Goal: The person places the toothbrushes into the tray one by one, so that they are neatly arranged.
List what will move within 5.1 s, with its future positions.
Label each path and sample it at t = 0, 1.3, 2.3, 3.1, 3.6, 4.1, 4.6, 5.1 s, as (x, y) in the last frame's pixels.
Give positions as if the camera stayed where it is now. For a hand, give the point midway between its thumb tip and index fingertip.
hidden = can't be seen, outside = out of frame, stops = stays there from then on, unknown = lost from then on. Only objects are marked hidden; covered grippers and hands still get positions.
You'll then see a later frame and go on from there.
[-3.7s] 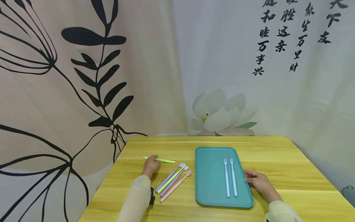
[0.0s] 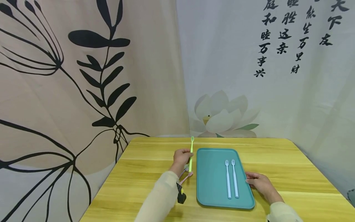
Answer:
green toothbrush: (191, 155) (215, 171) (222, 179) stops
left hand: (189, 152) (213, 168) (218, 176) (217, 169) (210, 159) (196, 152) (181, 152) (172, 158)

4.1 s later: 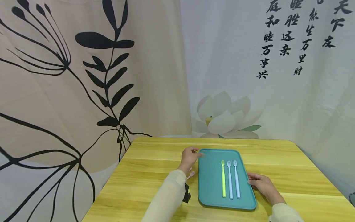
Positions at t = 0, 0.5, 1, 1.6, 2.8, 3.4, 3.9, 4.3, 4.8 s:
purple toothbrush: (172, 177) (172, 177) (172, 177) (172, 177) (171, 176) (172, 175) (169, 169) (170, 166) (174, 164)
left hand: (198, 152) (183, 152) (175, 158) (171, 166) (170, 172) (171, 173) (168, 168) (168, 164) (172, 161)

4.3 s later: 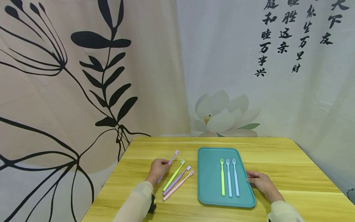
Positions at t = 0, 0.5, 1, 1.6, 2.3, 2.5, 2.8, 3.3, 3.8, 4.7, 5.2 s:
purple toothbrush: (168, 166) (172, 163) (179, 161) (190, 162) (207, 166) (210, 168) (213, 171) (217, 173) (217, 176) stops
left hand: (167, 164) (171, 160) (177, 157) (188, 158) (204, 163) (207, 165) (210, 167) (213, 169) (213, 172) (211, 170) (206, 161)

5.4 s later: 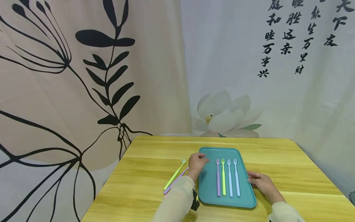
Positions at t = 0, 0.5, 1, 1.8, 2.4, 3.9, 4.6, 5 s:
green toothbrush: (175, 175) (175, 175) (175, 175) (175, 175) (176, 174) (175, 169) (175, 163) (179, 162)
left hand: (204, 158) (193, 153) (180, 154) (174, 165) (174, 169) (173, 169) (174, 159) (177, 159)

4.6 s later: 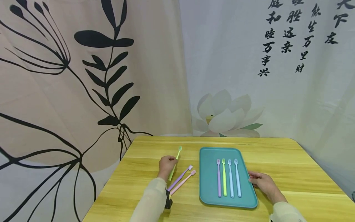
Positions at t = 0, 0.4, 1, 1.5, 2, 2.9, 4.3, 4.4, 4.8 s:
green toothbrush: (175, 163) (179, 163) (185, 161) (191, 160) (196, 162) (209, 167) (215, 175) stops
left hand: (174, 160) (177, 159) (182, 158) (188, 157) (194, 158) (207, 164) (212, 172) stops

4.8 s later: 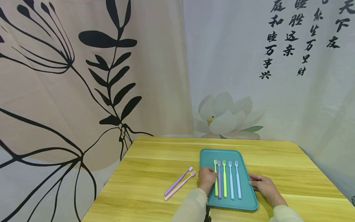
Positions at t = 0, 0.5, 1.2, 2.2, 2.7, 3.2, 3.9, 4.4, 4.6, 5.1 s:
left hand: (212, 173) (212, 173) (211, 174) (202, 163) (189, 159) (179, 164) (177, 174) (177, 178) stops

